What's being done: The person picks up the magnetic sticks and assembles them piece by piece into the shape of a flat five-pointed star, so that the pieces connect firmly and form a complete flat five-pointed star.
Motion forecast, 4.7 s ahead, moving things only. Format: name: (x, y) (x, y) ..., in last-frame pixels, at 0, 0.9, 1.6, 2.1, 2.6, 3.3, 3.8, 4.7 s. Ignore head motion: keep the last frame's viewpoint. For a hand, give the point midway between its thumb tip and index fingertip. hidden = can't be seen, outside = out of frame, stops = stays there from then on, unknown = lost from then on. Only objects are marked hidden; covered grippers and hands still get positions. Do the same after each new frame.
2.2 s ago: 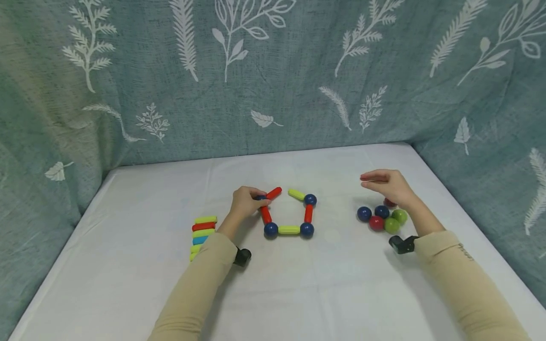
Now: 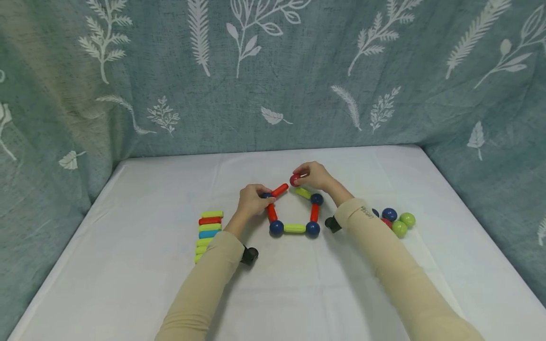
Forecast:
red magnetic ball: (295, 180) (292, 182) (291, 182) (288, 184) (280, 190) (274, 195) stops
lime green magnetic stick: (212, 215) (212, 215) (212, 215) (212, 215) (212, 215) (212, 215) (217, 206) (224, 191)
left hand: (263, 195) (263, 195) (263, 195) (262, 198) (259, 211) (257, 221) (219, 206) (212, 191)
right hand: (284, 178) (302, 198) (303, 194) (305, 211) (311, 218) stops

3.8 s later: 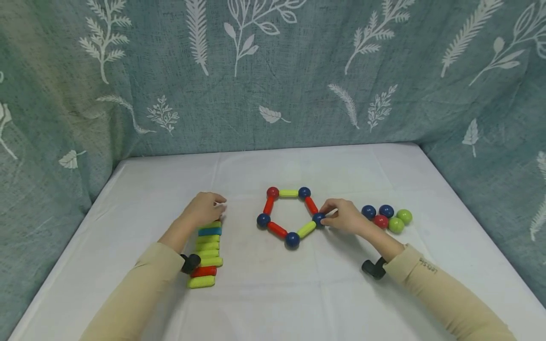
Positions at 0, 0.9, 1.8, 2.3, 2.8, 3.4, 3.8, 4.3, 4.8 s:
red magnetic ball: (273, 193) (273, 193) (273, 193) (274, 196) (271, 200) (263, 214) (265, 220) stops
lime green magnetic stick: (216, 204) (223, 189) (282, 180) (281, 183) (276, 186) hidden hidden hidden hidden
left hand: (218, 203) (211, 189) (267, 184) (267, 186) (264, 196) (258, 210) (259, 215) (259, 216) (253, 213)
right hand: (309, 217) (306, 216) (306, 217) (307, 218) (310, 212) (303, 193) (301, 188) (305, 204) (309, 212)

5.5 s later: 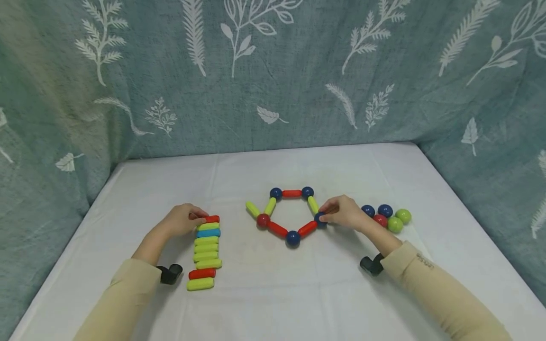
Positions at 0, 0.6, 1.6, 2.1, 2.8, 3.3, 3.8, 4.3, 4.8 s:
red magnetic ball: (263, 221) (263, 221) (263, 221) (263, 221) (265, 209) (270, 203) stops
lime green magnetic stick: (253, 209) (253, 209) (253, 209) (257, 203) (263, 194) (275, 191) stops
red magnetic stick: (211, 220) (238, 194) (262, 195) (262, 195) (277, 188) (292, 188) stops
left hand: (199, 218) (225, 193) (249, 192) (253, 211) (257, 207) (261, 201) stops
right hand: (308, 214) (308, 213) (308, 214) (307, 214) (302, 231) (293, 244) (301, 235) (357, 202) (386, 205)

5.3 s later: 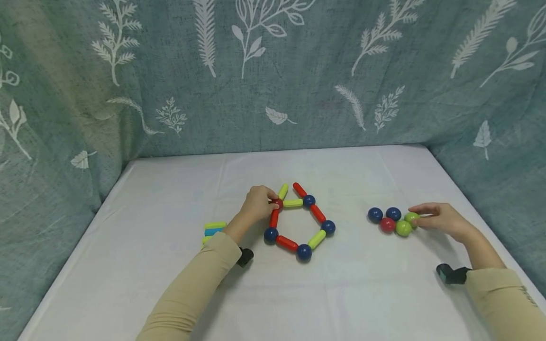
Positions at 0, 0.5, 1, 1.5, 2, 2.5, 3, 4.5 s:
red magnetic ball: (277, 205) (277, 204) (281, 210) (282, 211) (282, 211) (282, 211) (282, 211) (270, 222)
lime green magnetic stick: (283, 191) (283, 191) (288, 197) (289, 197) (289, 197) (289, 197) (261, 213) (261, 213)
red magnetic stick: (299, 190) (299, 190) (305, 197) (306, 197) (306, 197) (304, 197) (304, 197) (270, 198)
lime green magnetic ball: (412, 220) (403, 201) (339, 178) (305, 178) (295, 185) (295, 186) (295, 186) (255, 197)
left hand: (267, 201) (268, 201) (271, 206) (272, 207) (272, 207) (272, 207) (271, 207) (262, 222)
right hand: (394, 214) (385, 197) (327, 176) (293, 176) (283, 183) (286, 185) (301, 196) (307, 195)

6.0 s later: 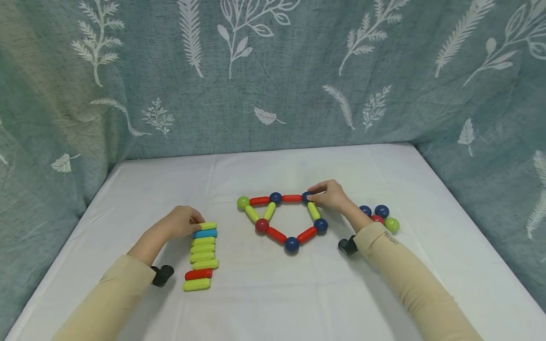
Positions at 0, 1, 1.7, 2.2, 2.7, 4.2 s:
red magnetic ball: (262, 226) (262, 226) (262, 226) (262, 226) (263, 226) (282, 241)
lime green magnetic stick: (252, 214) (252, 214) (252, 214) (252, 214) (253, 214) (264, 243)
red magnetic stick: (259, 201) (259, 201) (259, 201) (259, 201) (260, 201) (255, 228)
lime green magnetic ball: (243, 203) (243, 203) (243, 203) (244, 203) (243, 203) (246, 244)
lime green magnetic stick: (206, 226) (282, 181) (283, 185) (283, 186) (283, 187) (256, 201)
left hand: (194, 224) (269, 185) (270, 188) (242, 198) (238, 200) (240, 240)

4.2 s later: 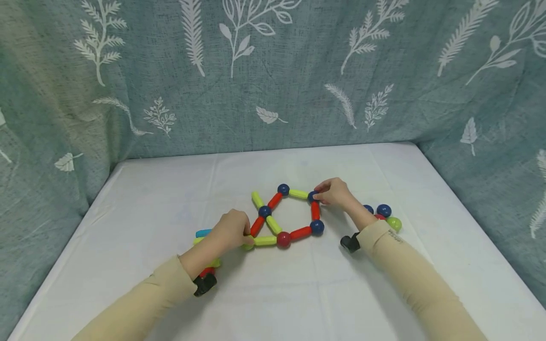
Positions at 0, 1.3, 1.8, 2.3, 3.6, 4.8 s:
red magnetic ball: (283, 240) (298, 241) (298, 241) (298, 241) (298, 241) (288, 246)
lime green magnetic stick: (265, 242) (281, 249) (281, 249) (281, 249) (281, 249) (268, 246)
red magnetic stick: (257, 226) (266, 238) (266, 238) (266, 238) (266, 238) (261, 230)
lime green magnetic ball: (247, 242) (263, 258) (263, 258) (263, 258) (263, 258) (250, 246)
lime green magnetic stick: (258, 200) (256, 213) (256, 213) (256, 213) (256, 213) (263, 205)
light blue magnetic stick: (203, 233) (203, 233) (210, 232) (234, 202) (262, 196) (274, 192)
left hand: (242, 239) (200, 227) (198, 230) (221, 201) (249, 199) (246, 243)

